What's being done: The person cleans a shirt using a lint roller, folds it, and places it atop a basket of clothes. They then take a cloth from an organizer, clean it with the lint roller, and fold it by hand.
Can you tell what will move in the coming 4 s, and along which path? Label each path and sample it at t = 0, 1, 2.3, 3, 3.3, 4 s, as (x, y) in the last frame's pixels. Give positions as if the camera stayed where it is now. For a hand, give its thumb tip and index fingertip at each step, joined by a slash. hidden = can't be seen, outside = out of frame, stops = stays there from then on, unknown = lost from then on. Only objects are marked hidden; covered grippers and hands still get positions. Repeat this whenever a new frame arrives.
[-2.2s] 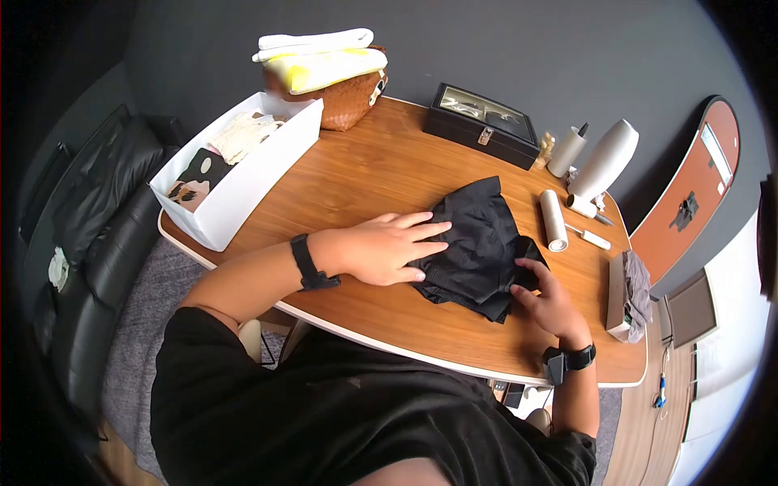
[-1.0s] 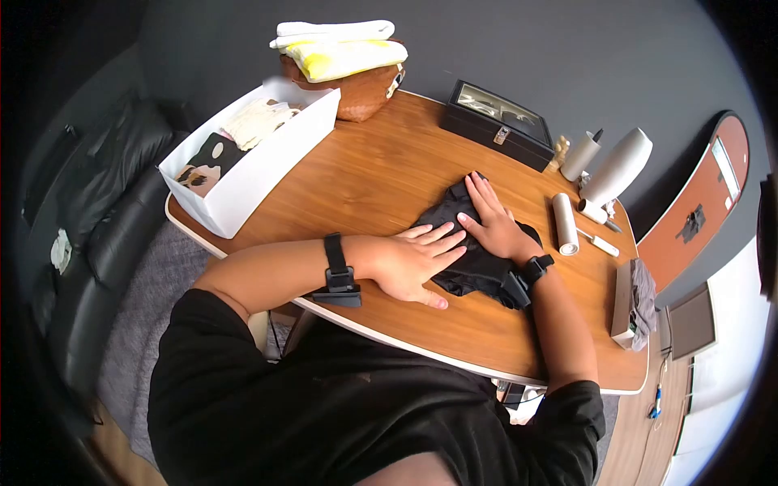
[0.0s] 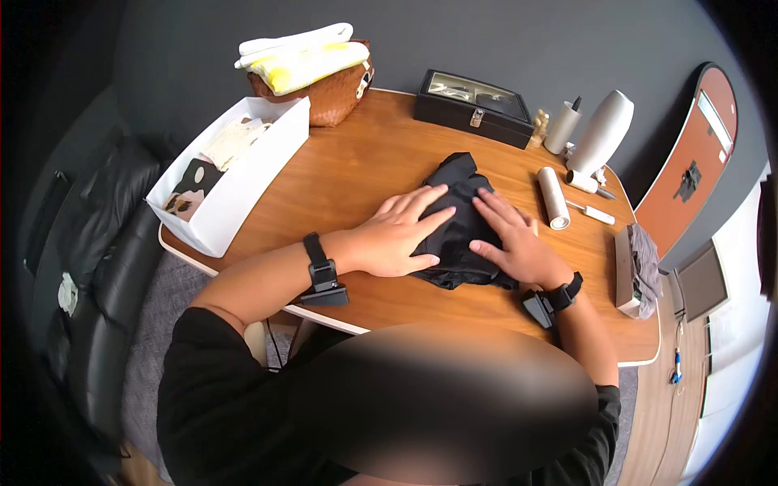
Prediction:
black shirt: (462, 225) (452, 201) (465, 218) (461, 216) (460, 218) (453, 220)
large white lint roller: (553, 198) (553, 198) (549, 198) (534, 201) (521, 173) (488, 231)
left hand: (432, 257)/(443, 205) (434, 280)/(438, 219) (429, 237)/(443, 213) (420, 246)/(429, 194) (425, 245)/(428, 199) (425, 233)/(425, 195)
right hand: (475, 251)/(478, 205) (467, 279)/(458, 229) (557, 192)/(557, 185) (553, 210)/(558, 212) (534, 198)/(538, 197) (508, 238)/(511, 229)

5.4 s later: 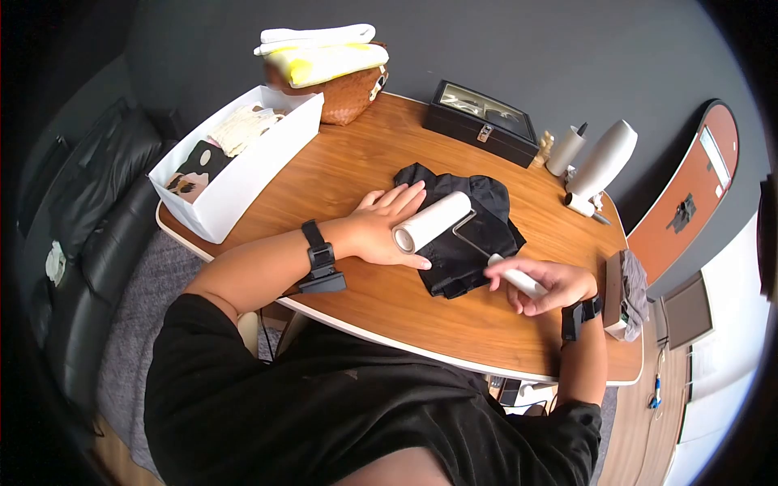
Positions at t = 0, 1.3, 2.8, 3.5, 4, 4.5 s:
black shirt: (462, 236) (463, 234) (459, 217) (459, 218) (462, 225) hidden
large white lint roller: (433, 222) (447, 224) (451, 185) (456, 192) (464, 205) (459, 186)
left hand: (423, 264)/(418, 192) (417, 260)/(416, 192) (418, 251)/(428, 214) (432, 289)/(450, 247) (429, 288)/(446, 245) unknown
right hand: (527, 316)/(492, 271) (527, 270)/(521, 261) (485, 261)/(488, 232) (508, 235)/(507, 218) (527, 230)/(523, 227) (505, 238)/(503, 222)

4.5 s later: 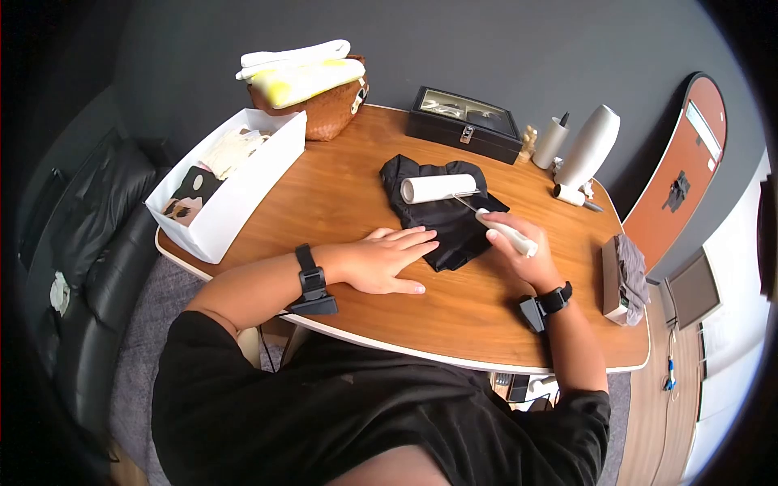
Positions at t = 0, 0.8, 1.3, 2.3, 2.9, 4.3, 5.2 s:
large white lint roller: (439, 188) (446, 187) (446, 186) (454, 203) (480, 218) (490, 199) (440, 225)
right hand: (490, 234)/(487, 219) (483, 248)/(484, 230) (483, 247)/(484, 226) (516, 218)/(514, 212) (566, 203)/(566, 203) (587, 186)/(569, 191) (526, 202)/(511, 212)

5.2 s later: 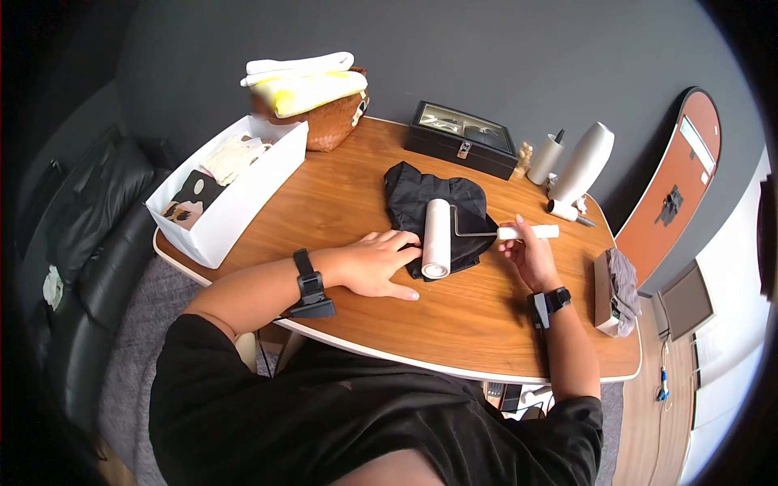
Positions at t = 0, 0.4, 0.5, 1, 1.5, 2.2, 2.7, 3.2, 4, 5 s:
black shirt: (455, 216) (437, 219) (437, 218) (437, 219) (436, 221) (432, 230) (431, 232) (431, 233) (449, 194) (295, 54)
large white lint roller: (436, 238) (483, 243) (484, 244) (463, 242) (491, 241) (488, 238) (489, 236) (507, 241) (500, 243) (501, 241)
right hand: (520, 217)/(505, 227) (547, 221)/(541, 228) (548, 220)/(540, 227) (533, 214)/(523, 222) (567, 210)/(561, 214) (553, 219)/(546, 225) (553, 220)/(547, 227) (564, 226)/(559, 233) stops

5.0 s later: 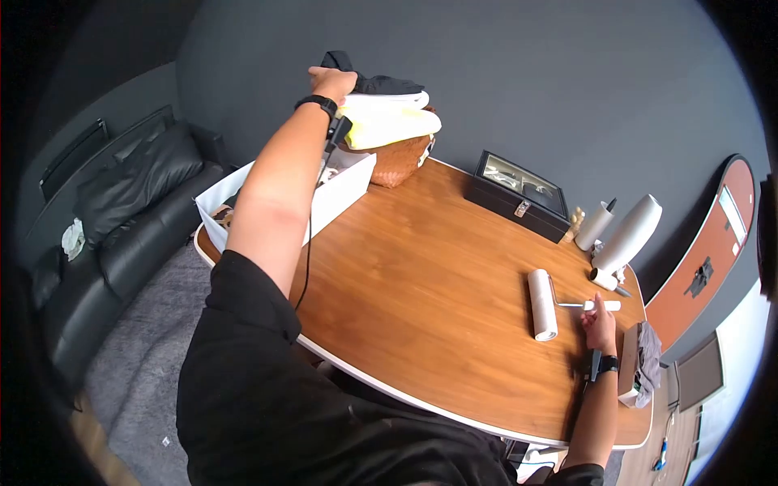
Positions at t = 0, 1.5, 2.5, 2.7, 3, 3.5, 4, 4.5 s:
cream textured cloth: hidden (567, 192) (483, 171) (503, 188) (500, 310) (489, 311) (486, 304) (461, 315)
left hand: (354, 75)/(319, 77) (575, 101)/(564, 119) (462, 115)/(479, 124) (536, 219)/(531, 229) (495, 366)/(502, 343) (472, 290)/(485, 274) (491, 261)/(493, 255) (459, 311)/(463, 271)

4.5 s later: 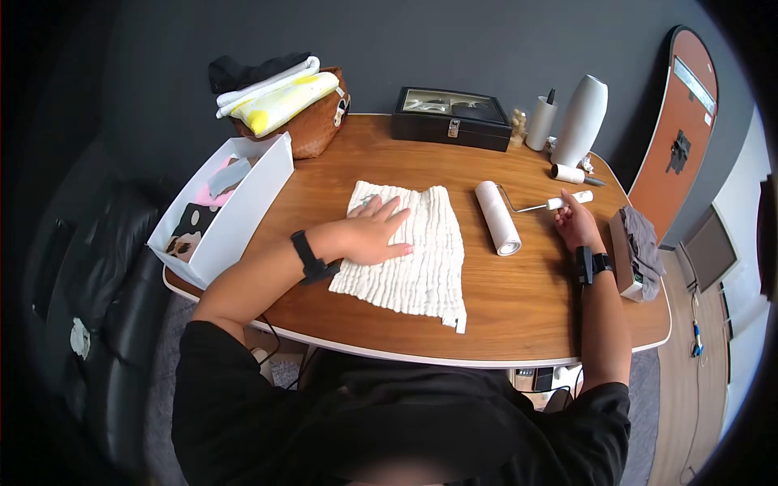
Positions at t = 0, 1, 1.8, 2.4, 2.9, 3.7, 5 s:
large white lint roller: (497, 217) (436, 237) (422, 237) (508, 210) (440, 180) (383, 165) (421, 171)
cream textured cloth: (407, 253) hidden (394, 254) (399, 256) (403, 259) (443, 264) hidden
right hand: (564, 189)/(564, 203) (522, 185)/(507, 203) (515, 184)/(495, 204) (581, 176)/(568, 194) (488, 219)/(484, 228) (497, 235)/(498, 231) (480, 142)/(486, 129)

